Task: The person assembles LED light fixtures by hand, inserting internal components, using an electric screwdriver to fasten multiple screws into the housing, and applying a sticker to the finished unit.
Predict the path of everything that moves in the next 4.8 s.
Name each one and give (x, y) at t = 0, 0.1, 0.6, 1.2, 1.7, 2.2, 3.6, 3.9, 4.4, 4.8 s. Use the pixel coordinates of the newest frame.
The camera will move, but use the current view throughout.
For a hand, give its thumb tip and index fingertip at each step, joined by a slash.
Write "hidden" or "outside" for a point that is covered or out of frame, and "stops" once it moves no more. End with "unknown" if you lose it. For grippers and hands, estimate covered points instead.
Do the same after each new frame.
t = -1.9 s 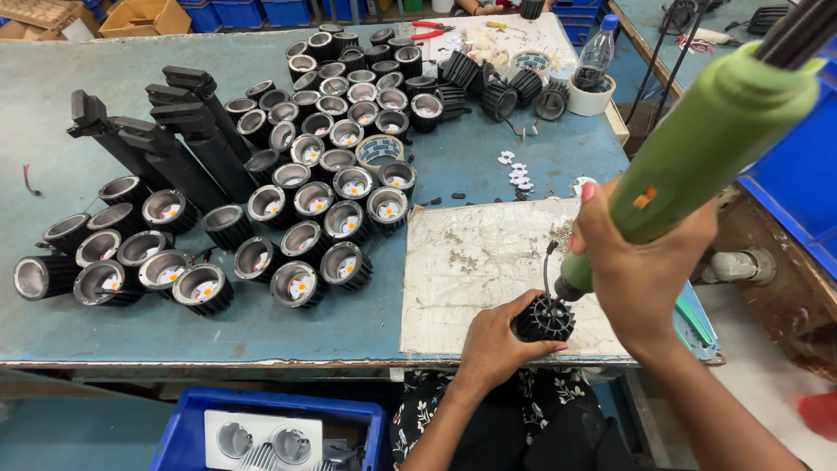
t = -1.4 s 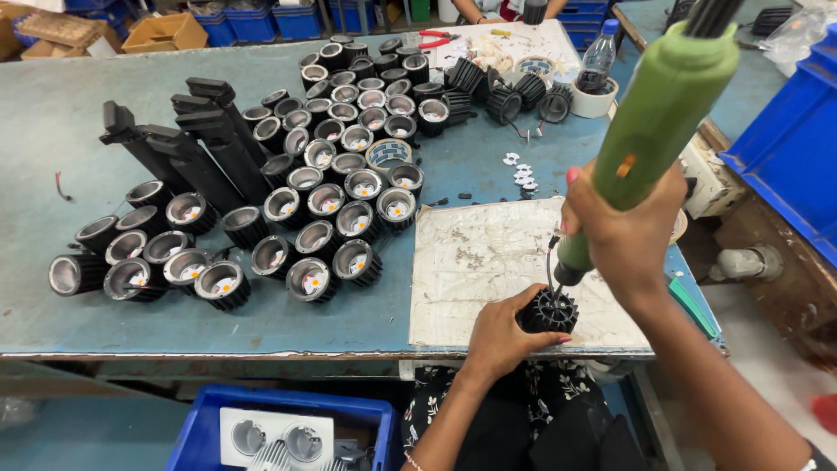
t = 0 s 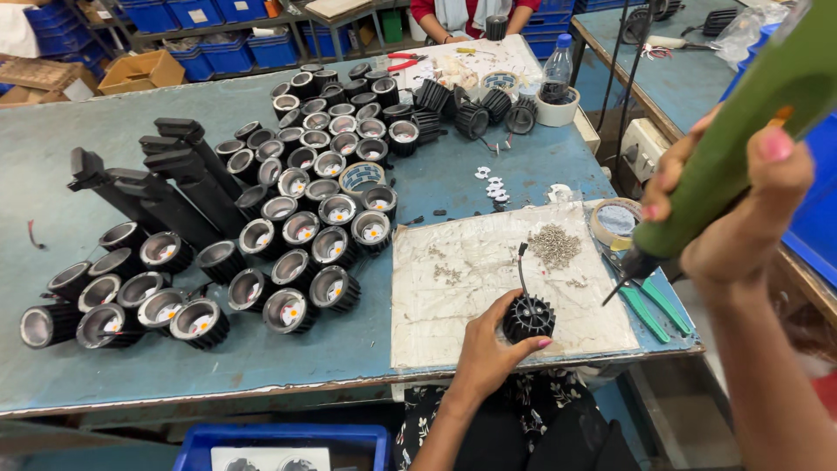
green electric screwdriver: (732, 137) (713, 140) (635, 132) (617, 142) (611, 141) (621, 136) (609, 147) stops
right hand: (774, 148)/(700, 155) (760, 146)/(668, 163) (667, 138)/(596, 165) (556, 181)/(573, 171) (551, 168)/(566, 171) (557, 171)/(575, 171) (545, 181)/(562, 174) (544, 183)/(563, 173) (545, 185)/(563, 173) (545, 194)/(559, 174)

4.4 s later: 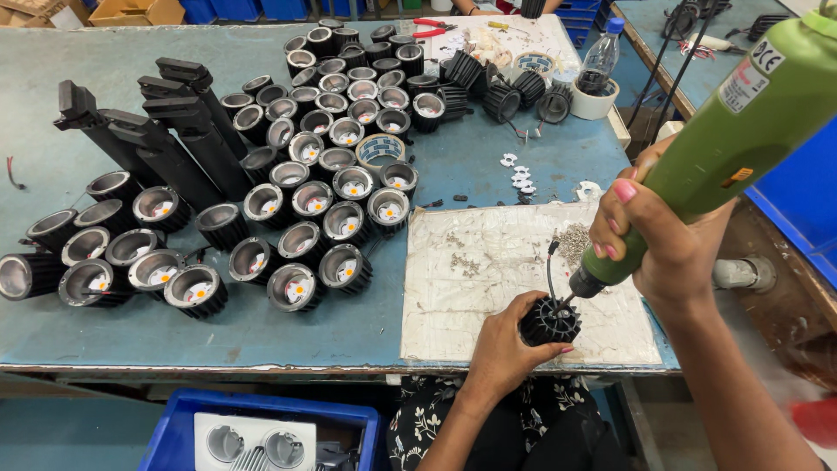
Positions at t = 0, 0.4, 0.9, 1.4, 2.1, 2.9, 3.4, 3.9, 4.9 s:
green electric screwdriver: (713, 154) (713, 155) (675, 148) (684, 145) (751, 150) (716, 157) (723, 154) (788, 129) (789, 131)
left hand: (571, 351)/(544, 300) (572, 351)/(543, 299) (571, 352)/(543, 299) (571, 346)/(548, 300) (559, 323)/(549, 314) (561, 320)/(551, 314) (562, 320)/(550, 313) (561, 320)/(548, 310) (571, 323)/(566, 309)
right hand: (624, 189)/(645, 177) (623, 200)/(641, 178) (605, 214)/(614, 186) (613, 208)/(620, 176) (669, 200)/(682, 170) (633, 198)/(647, 190) (642, 198)/(649, 193) (694, 171)/(712, 153) (695, 159)/(712, 149)

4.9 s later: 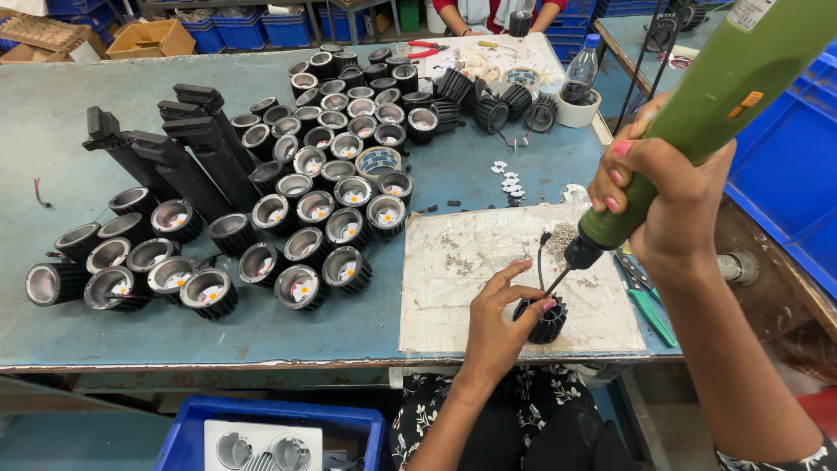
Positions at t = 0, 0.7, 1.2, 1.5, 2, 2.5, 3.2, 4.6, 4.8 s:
green electric screwdriver: (696, 118) (700, 118) (653, 132) (639, 137) (617, 140) (649, 125) (712, 103) (796, 61) outside
left hand: (549, 305)/(544, 294) (548, 309)/(546, 302) (477, 283)/(460, 263) (535, 317)/(505, 268) (556, 336)/(530, 285) (548, 320)/(535, 298) (548, 286)/(549, 275) (468, 266)/(465, 262) (463, 269)/(463, 253)
right hand: (626, 144)/(641, 136) (637, 149)/(652, 139) (593, 175)/(607, 159) (588, 178)/(603, 160) (566, 185)/(578, 172) (592, 162)/(607, 146) (633, 131)/(647, 119) (725, 104)/(744, 43) (676, 209)/(762, 156)

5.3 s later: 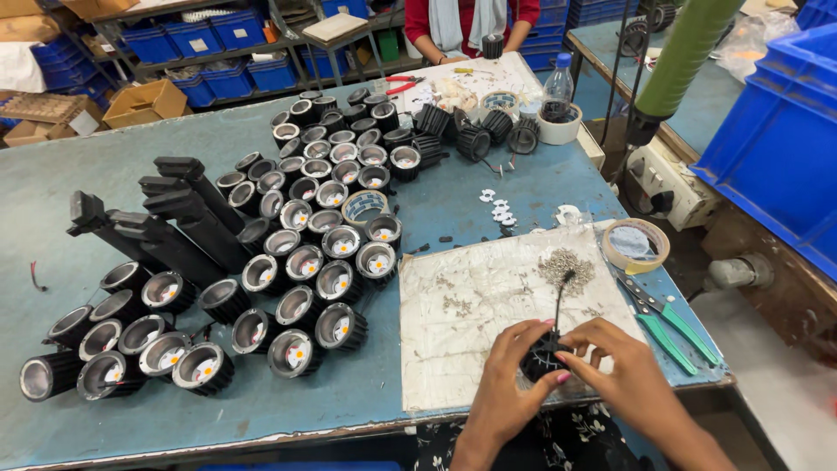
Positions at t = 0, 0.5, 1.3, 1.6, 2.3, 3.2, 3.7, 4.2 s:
small black cable clamp: hidden (553, 268) (468, 252) stops
left hand: (569, 377)/(547, 318) (561, 367)/(551, 324) (565, 380)/(547, 329) (569, 380)/(549, 325) (565, 385)/(547, 328) (545, 356)/(551, 346) stops
right hand: (559, 360)/(562, 340) (562, 283)/(564, 270) (435, 227)/(442, 224) (549, 320)/(548, 306) (562, 363)/(556, 347) (572, 374)/(559, 358) (583, 297)/(588, 289) (615, 267)/(614, 259)

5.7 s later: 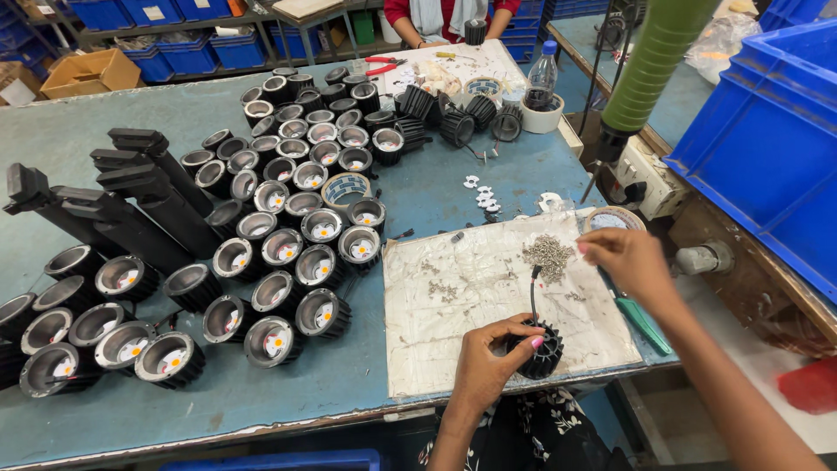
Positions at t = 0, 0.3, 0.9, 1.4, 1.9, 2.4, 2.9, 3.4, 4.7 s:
green electric screwdriver: (651, 63) (651, 63) (651, 63) (651, 63) (651, 63) (661, 107) (665, 163) (649, 151) (651, 166)
right hand: (582, 251)/(581, 242) (609, 231)/(609, 223) (645, 223)/(653, 217) (609, 231)/(621, 231) (608, 214)/(626, 146) (658, 73)/(662, 61) (697, 178)/(621, 202) (646, 188)/(595, 204) (632, 206)/(580, 205)

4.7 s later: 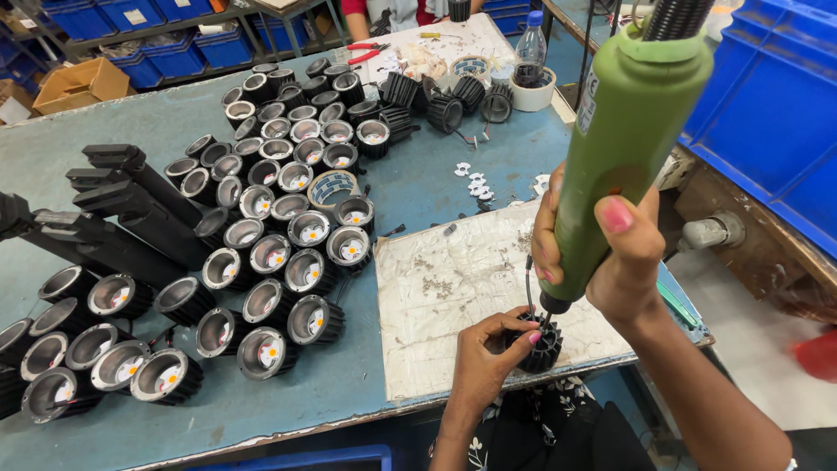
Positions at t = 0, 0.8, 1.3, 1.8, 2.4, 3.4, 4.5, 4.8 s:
green electric screwdriver: (615, 164) (593, 172) (595, 179) (595, 183) (772, 103) (787, 119) (776, 129) (824, 118)
left hand: (536, 336)/(536, 328) (535, 337)/(533, 330) (535, 338)/(526, 331) (535, 337)/(526, 331) (514, 308)/(513, 303) (522, 250)/(524, 245) (511, 218)/(510, 219) (475, 282)/(465, 269)
right hand: (607, 203)/(558, 199) (583, 198)/(547, 216) (586, 216)/(542, 226) (584, 209)/(541, 224) outside/(692, 129) (804, 118)/(695, 148) (772, 130)/(680, 155) outside/(702, 159)

